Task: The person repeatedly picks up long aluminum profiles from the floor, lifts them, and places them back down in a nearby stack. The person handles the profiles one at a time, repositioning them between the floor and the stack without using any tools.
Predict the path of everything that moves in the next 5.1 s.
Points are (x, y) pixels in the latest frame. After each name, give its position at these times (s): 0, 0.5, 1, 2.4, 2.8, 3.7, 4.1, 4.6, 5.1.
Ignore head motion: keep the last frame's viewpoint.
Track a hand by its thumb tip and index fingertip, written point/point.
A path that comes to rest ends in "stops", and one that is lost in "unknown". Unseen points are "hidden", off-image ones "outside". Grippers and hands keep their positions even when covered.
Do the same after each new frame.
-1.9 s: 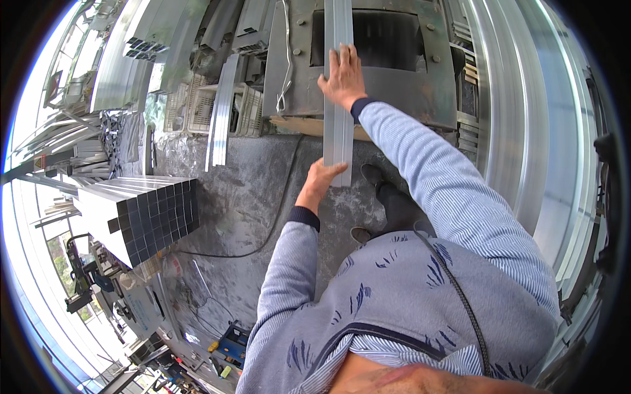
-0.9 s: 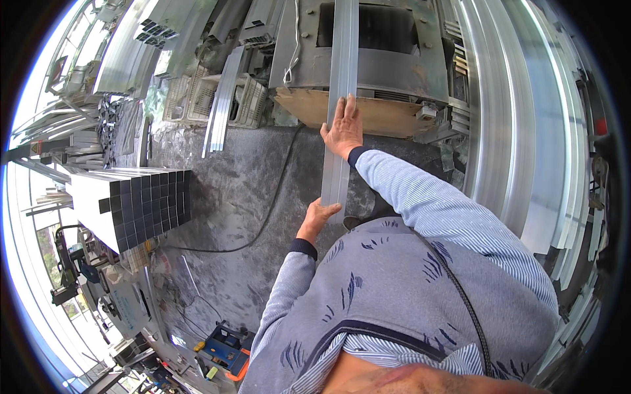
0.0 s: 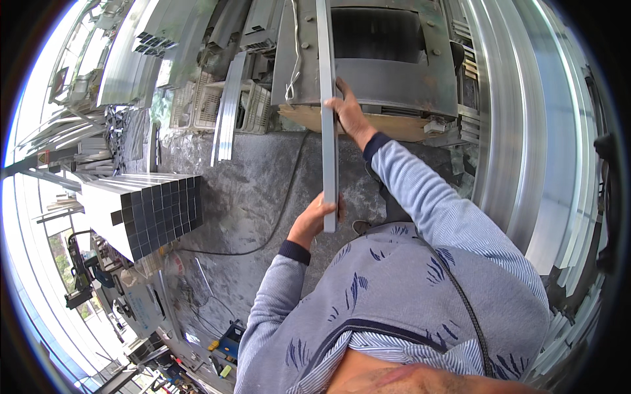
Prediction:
bunch of long aluminum profiles: (328, 102) (336, 38) (341, 100) (353, 50) (351, 102) (330, 195) (246, 176) (348, 101) (345, 52)
left hand: (332, 202)/(342, 194) (349, 121)/(322, 114) (349, 210)/(327, 202) (362, 132)/(337, 121) (355, 212)/(333, 203) (312, 289)/(295, 276) (254, 269)/(232, 268) (352, 209)/(339, 205) (359, 141)/(352, 134)
right hand: (325, 100)/(338, 78) (321, 52)/(327, 28) (326, 144)/(330, 113) (336, 64)/(341, 39) (332, 152)/(335, 120) (342, 180)/(317, 174) (284, 185)/(280, 163) (332, 112)/(351, 105) (334, 52)/(344, 30)

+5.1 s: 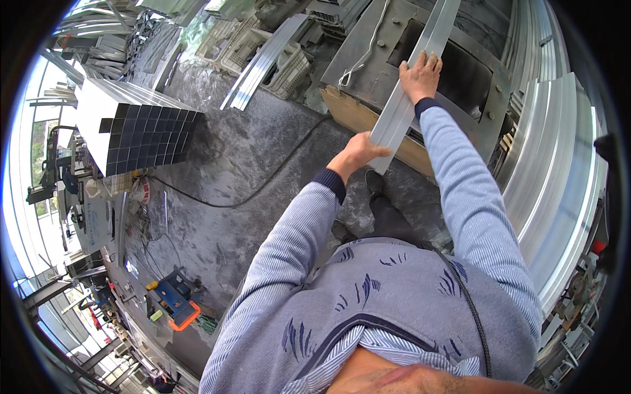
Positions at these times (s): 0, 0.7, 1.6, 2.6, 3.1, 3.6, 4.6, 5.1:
bunch of long aluminum profiles: (416, 71) (377, 141) (414, 74) (375, 126) (421, 56) (397, 99) (404, 79) (407, 76)
left hand: (388, 156)/(382, 145) (328, 240)/(327, 226) (386, 144)/(383, 136) (322, 232)/(324, 220) (395, 132)/(371, 110) (355, 197)/(338, 178) (366, 169)/(348, 149) (374, 168)/(356, 146)
right hand: (404, 64)/(425, 51) (345, 164)/(370, 147) (404, 60)/(432, 50) (347, 148)/(384, 128) (403, 54)/(423, 38) (367, 121)/(384, 99) (376, 94)/(395, 72) (381, 92)/(397, 69)

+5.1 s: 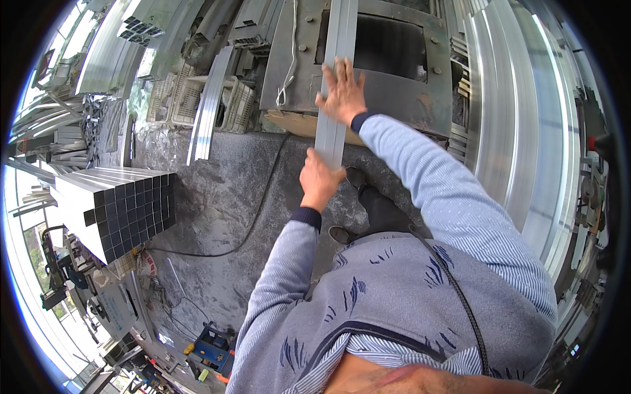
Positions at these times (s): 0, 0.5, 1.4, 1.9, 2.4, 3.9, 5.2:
bunch of long aluminum profiles: (338, 69) (334, 127) (324, 195) (325, 200) (326, 198) (333, 116) (328, 151)
left hand: (341, 170)/(317, 157) (332, 233)/(310, 223) (317, 280)/(298, 272) (300, 272)/(299, 261) (308, 274)/(311, 268) (329, 218)/(327, 209) (324, 259)/(322, 251)
right hand: (320, 95)/(327, 66) (315, 171)/(319, 140) (323, 214)/(332, 196) (314, 218)/(316, 213) (318, 221)/(319, 214) (315, 123)/(342, 93) (309, 182)/(329, 157)

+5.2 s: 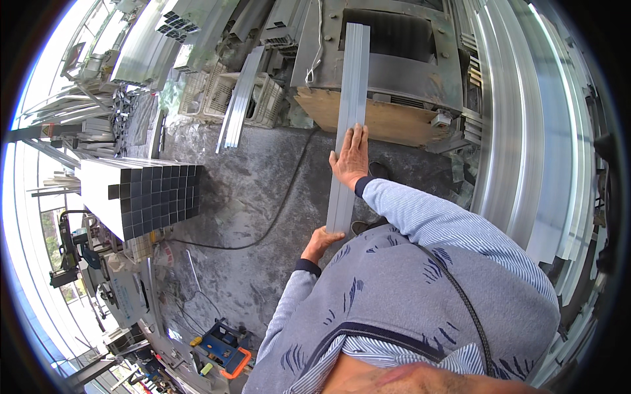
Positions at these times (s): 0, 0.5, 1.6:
bunch of long aluminum profiles: (351, 126) (357, 71) (351, 122)
left hand: (344, 234)/(343, 229) (355, 166)/(352, 163) (341, 228)/(337, 219)
right hand: (333, 153)/(352, 130) (341, 78)/(358, 59) (332, 144)/(350, 121)

